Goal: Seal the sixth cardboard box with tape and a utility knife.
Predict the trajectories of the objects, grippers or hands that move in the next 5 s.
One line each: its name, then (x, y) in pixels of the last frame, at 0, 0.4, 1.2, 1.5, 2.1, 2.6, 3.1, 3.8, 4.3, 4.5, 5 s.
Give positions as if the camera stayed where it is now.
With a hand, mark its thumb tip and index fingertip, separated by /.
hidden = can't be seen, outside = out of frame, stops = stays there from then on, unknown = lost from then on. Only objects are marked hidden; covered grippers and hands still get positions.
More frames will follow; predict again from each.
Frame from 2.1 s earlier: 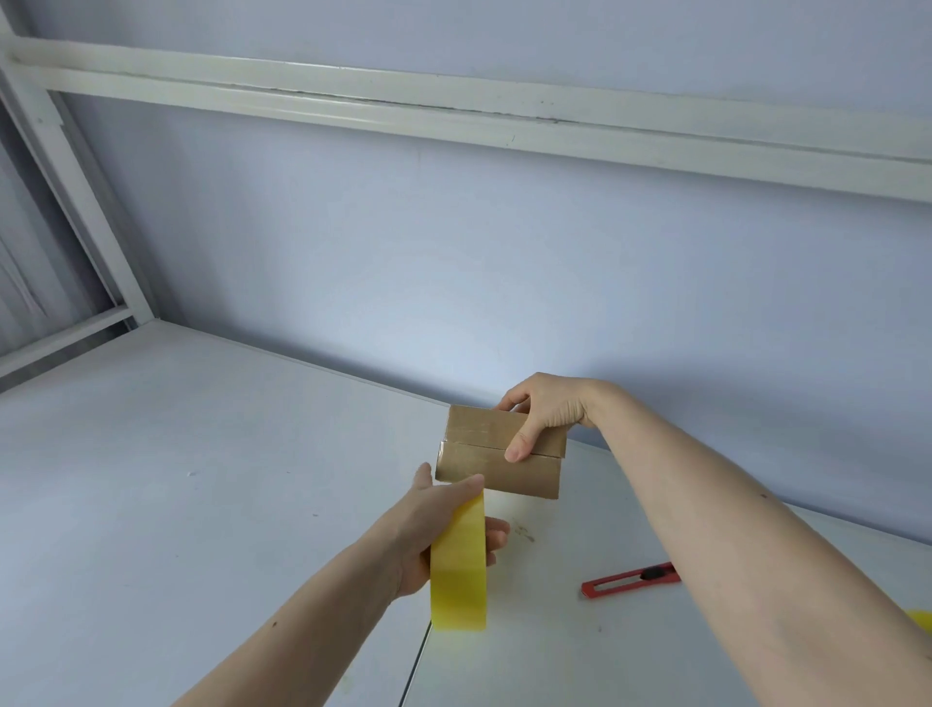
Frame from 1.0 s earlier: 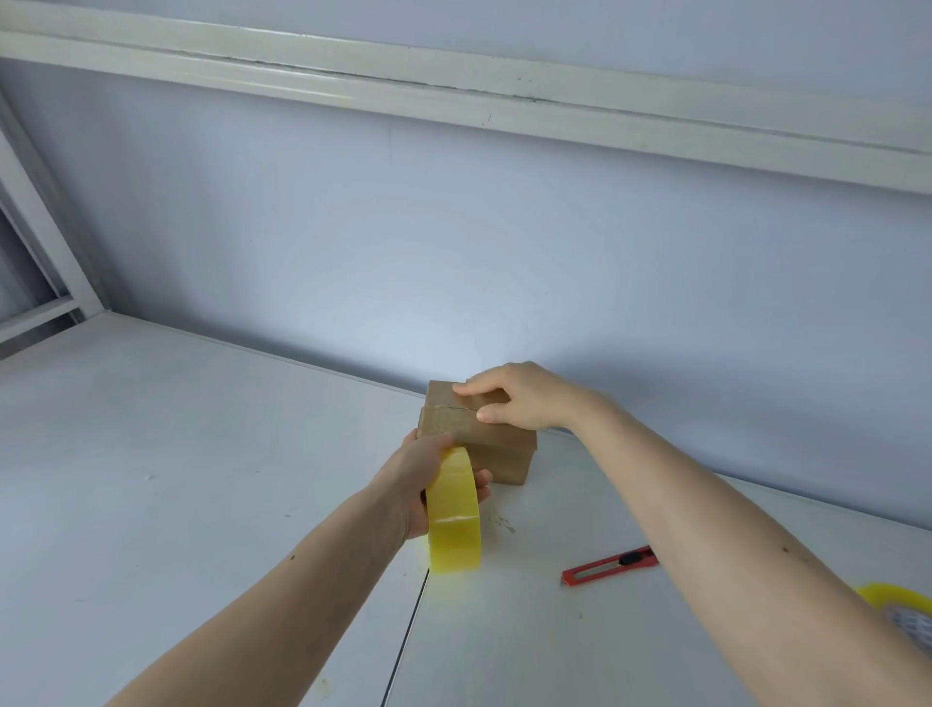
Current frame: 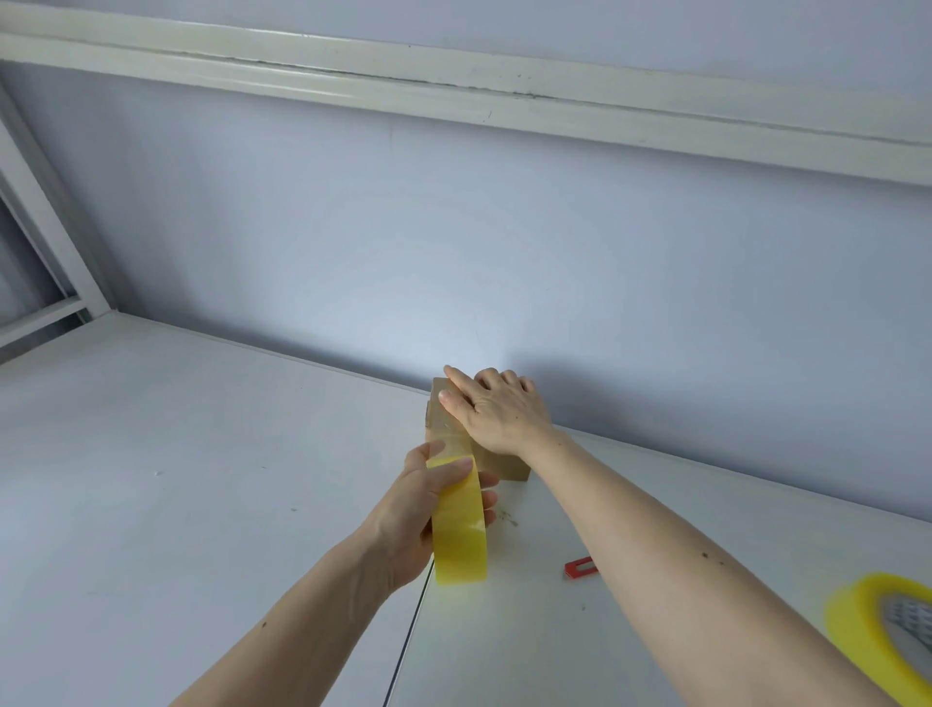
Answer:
yellow packing tape roll: (457, 519) (462, 514) (468, 515) (466, 516) (459, 525) (450, 537) (450, 558) (456, 592) (467, 582) (482, 586) (539, 542)
red utility knife: (582, 567) (582, 567) (508, 462) (488, 461) (491, 414) (483, 422) (499, 524) (479, 579) (533, 608) (570, 613) (518, 644)
left hand: (475, 463)/(454, 440) (480, 467)/(470, 451) (487, 475)/(473, 452) (481, 471)/(467, 447) (482, 488)/(473, 466) (469, 518)/(466, 474) (478, 549)/(472, 502) (488, 594)/(466, 495) (507, 584)/(452, 477) (519, 599)/(458, 479) (437, 460)/(427, 426)
right hand: (446, 390)/(449, 366) (542, 503)/(557, 494) (504, 435)/(504, 438) (504, 435)/(501, 442) (465, 433)/(480, 390) (504, 404)/(489, 409) (449, 501)/(468, 489) (458, 515)/(497, 528) (470, 527)/(524, 558) (480, 550)/(509, 562) (509, 562)/(549, 471)

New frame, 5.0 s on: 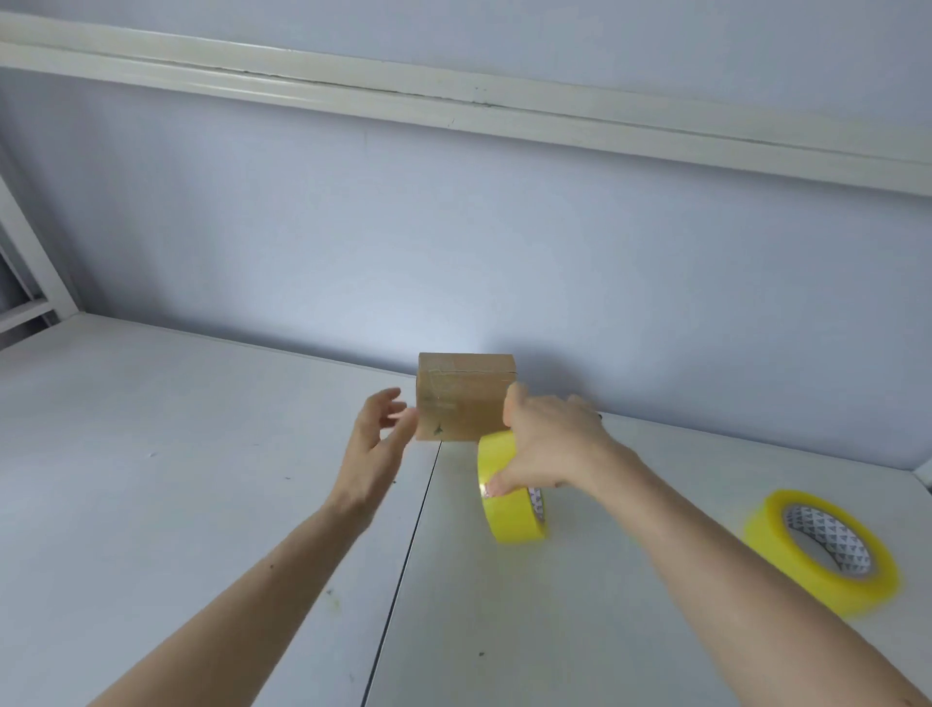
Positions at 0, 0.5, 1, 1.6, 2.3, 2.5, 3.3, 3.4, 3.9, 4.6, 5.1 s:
small brown cardboard box: (466, 396) (467, 397) (460, 406) (460, 414) (470, 413) (475, 414) (486, 422) (492, 432) (495, 431) (483, 409) (483, 420)
yellow packing tape roll: (511, 488) (468, 541) (470, 550) stops
red utility knife: (501, 522) (468, 564) hidden hidden hidden hidden hidden hidden hidden hidden hidden
left hand: (422, 413)/(410, 390) (447, 434)/(428, 357) (453, 442)/(431, 366) (452, 454)/(438, 392) (455, 444)/(438, 397) (458, 449)/(441, 396) (440, 402)/(440, 381) (445, 408)/(447, 383) (466, 463)/(453, 393) (449, 424)/(442, 370) (461, 437)/(450, 381)
right hand: (487, 491)/(516, 417) (442, 524)/(459, 498) (436, 412)/(444, 360) (429, 422)/(438, 363) (437, 349)/(453, 376) (440, 361)/(447, 387) (436, 354)/(478, 386) (442, 355)/(473, 386) (447, 368)/(461, 399) (442, 362)/(471, 397) (453, 357)/(461, 388)

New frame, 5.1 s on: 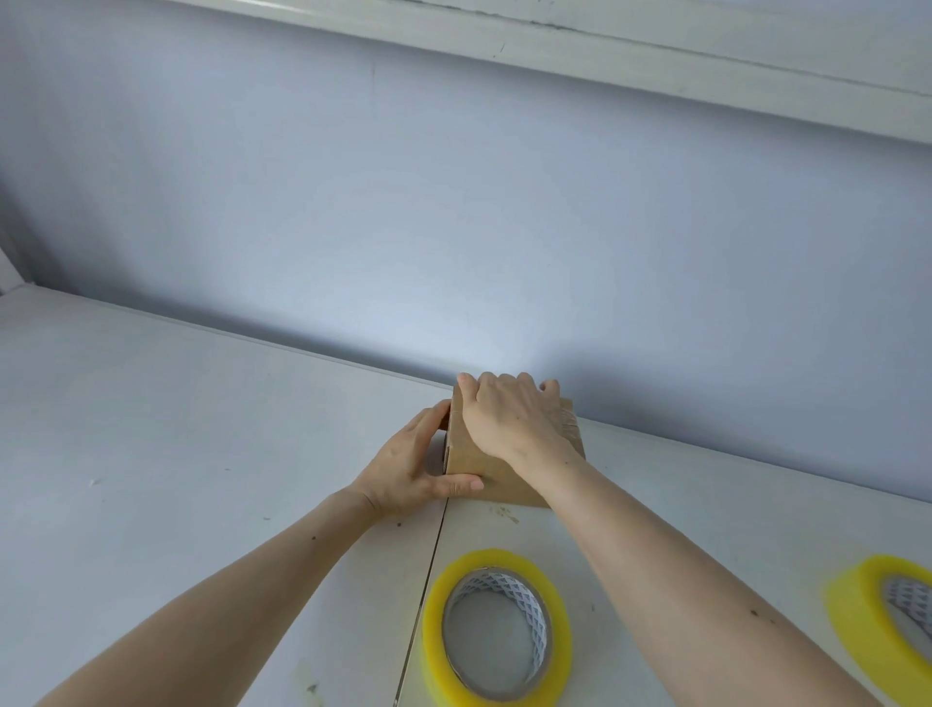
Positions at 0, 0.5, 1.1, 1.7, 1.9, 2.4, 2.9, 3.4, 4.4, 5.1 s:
small brown cardboard box: (510, 449) (498, 436) (517, 451) (515, 449) (517, 451) (491, 462) (489, 467) (463, 476) (524, 693) (524, 693)
yellow packing tape roll: (497, 633) (497, 633) (497, 633) (497, 633) (497, 633) (497, 633) (497, 633) (497, 633) (548, 605) (584, 604)
red utility knife: hidden hidden hidden outside outside outside outside outside (507, 593) (552, 517)
left hand: (485, 475)/(471, 399) (485, 456)/(462, 395) (488, 489)/(465, 402) (489, 488)/(464, 413) (489, 490)/(464, 405) (480, 516)/(434, 386) (473, 462)/(427, 464) (449, 444)/(410, 444) (473, 462)/(520, 559) (494, 445)/(546, 475)
right hand: (476, 369)/(484, 405) (462, 392)/(482, 401) (463, 367)/(481, 411) (461, 401)/(480, 391) (463, 404)/(477, 378) (526, 476)/(536, 457) (518, 415)/(549, 375) (497, 486)/(522, 502) (575, 579)/(565, 580) (570, 569)/(582, 499)

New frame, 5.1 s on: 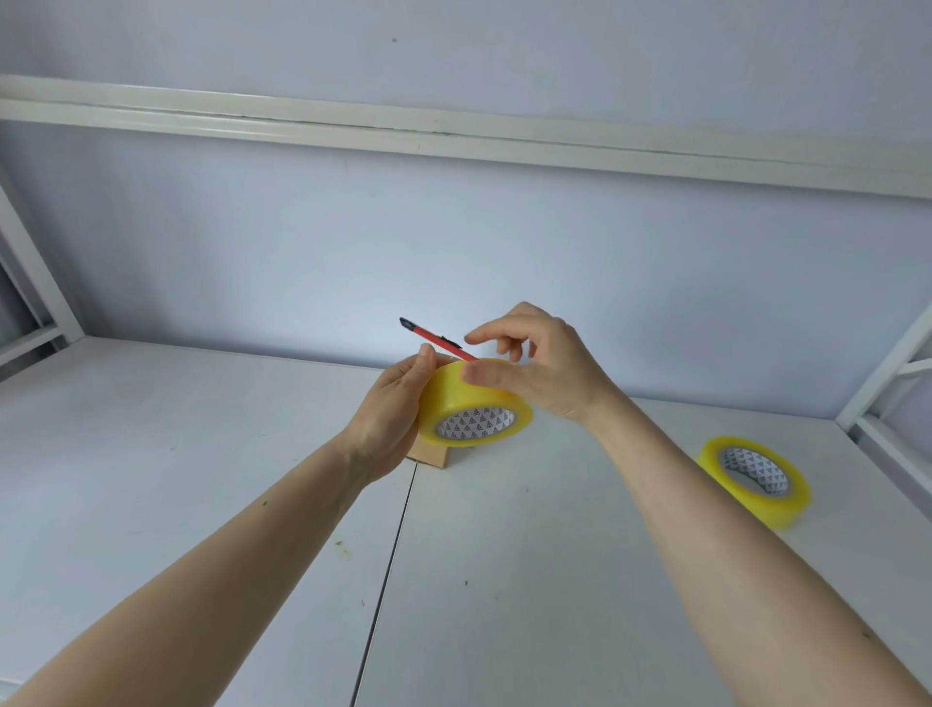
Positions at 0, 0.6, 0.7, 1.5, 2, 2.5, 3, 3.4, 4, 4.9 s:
small brown cardboard box: (435, 437) (435, 437) (435, 437) (435, 437) (435, 437) (435, 437) (435, 437) (435, 437) (435, 437) (430, 372)
yellow packing tape roll: (475, 404) (473, 414) (469, 413) (439, 382) (451, 370) (419, 446) (393, 479) (384, 493) (390, 474) (401, 430)
red utility knife: (443, 343) (507, 334) (496, 340) (477, 312) (493, 272) (492, 305) (472, 328) (465, 328) (489, 367) (467, 351)
left hand: (428, 346)/(464, 369) (463, 386)/(465, 372) (452, 364)/(468, 376) (411, 318)/(441, 350) (465, 326)/(459, 346) (455, 406)/(449, 385) (432, 416)/(426, 446) (421, 428)/(419, 459) (436, 415)/(426, 382) (424, 387)/(418, 349)
right hand: (458, 373)/(468, 354) (520, 334)/(490, 335) (500, 350)/(492, 343) (467, 309)/(478, 330) (493, 265)/(509, 296) (491, 302)/(511, 323) (469, 327)/(485, 338) (441, 326)/(474, 345) (468, 384)/(477, 375) (451, 354)/(461, 365)

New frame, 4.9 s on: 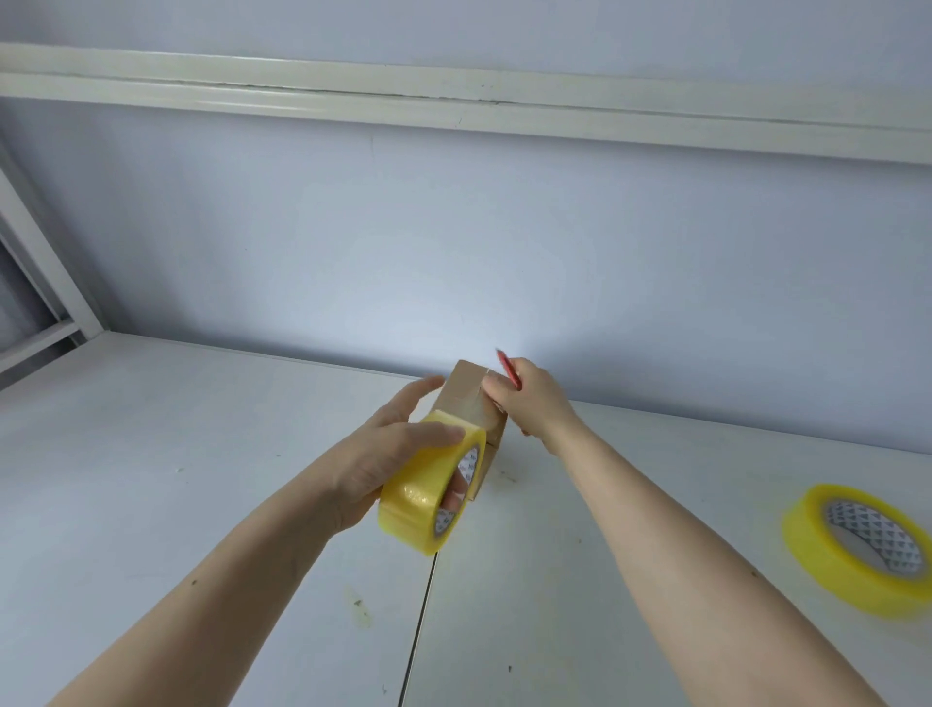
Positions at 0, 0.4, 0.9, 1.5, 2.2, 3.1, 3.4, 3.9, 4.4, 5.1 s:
small brown cardboard box: (470, 418) (466, 422) (453, 435) (453, 435) (461, 456) (456, 445) (458, 428) (471, 390) (476, 387) (492, 369)
yellow packing tape roll: (433, 483) (431, 499) (439, 517) (424, 533) (418, 602) (411, 556) (419, 542) (445, 493) (448, 482) (458, 520)
red utility knife: (513, 375) (521, 399) (517, 433) (498, 425) (497, 397) (510, 417) (523, 392) (542, 398) (564, 498) (564, 498)
left hand: (462, 431)/(454, 378) (460, 445)/(454, 398) (478, 484)/(466, 422) (469, 520)/(469, 447) (470, 573)/(446, 464) (442, 517)/(413, 457) (451, 470)/(414, 436) (472, 430)/(441, 411) (478, 416)/(443, 404) (482, 461)/(479, 441)
right hand: (491, 373)/(503, 386) (471, 420)/(504, 426) (464, 446)/(485, 454) (453, 438)/(472, 435) (478, 392)/(481, 396) (465, 461)/(465, 389) (479, 412)/(479, 383) (497, 351)/(494, 380) (507, 417)/(531, 378) (533, 312)/(520, 315)

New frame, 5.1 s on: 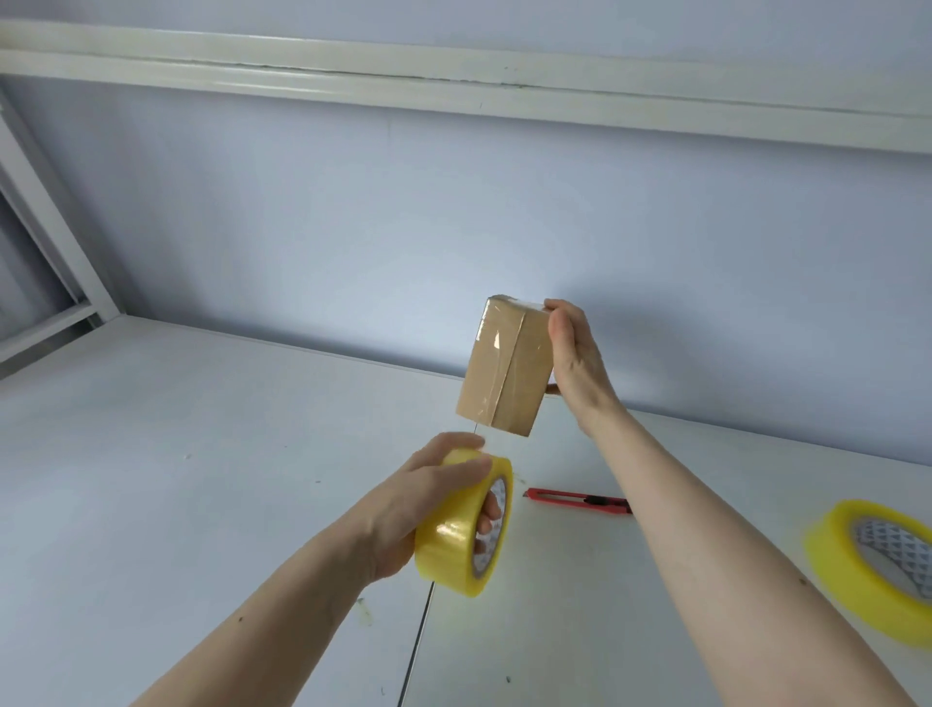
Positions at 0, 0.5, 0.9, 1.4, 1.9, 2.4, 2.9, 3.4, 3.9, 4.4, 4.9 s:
small brown cardboard box: (505, 366) (496, 407) (508, 388) (501, 374) (480, 392) (486, 391) (475, 390) (474, 392) (464, 390) (471, 429) (478, 427)
yellow packing tape roll: (465, 522) (453, 543) (464, 568) (470, 559) (462, 543) (455, 513) (451, 554) (462, 527) (443, 514) (452, 541) (456, 529)
left hand: (492, 462)/(489, 441) (500, 453)/(487, 482) (488, 461)/(498, 501) (501, 464)/(500, 484) (502, 445)/(485, 472) (478, 454)/(491, 468) (481, 459)/(487, 478) (488, 441)/(494, 457) (469, 419)/(488, 450) (483, 478)/(465, 462) (482, 463)/(468, 450)
right hand: (551, 308)/(536, 311) (541, 334)/(505, 391) (549, 310)/(532, 342) (548, 295)/(519, 310) (526, 304)/(531, 304) (491, 396)/(503, 340) (500, 335)/(487, 346) (500, 328)/(476, 373) (466, 406)/(489, 337) (484, 416)/(484, 386) (581, 493)/(584, 489)

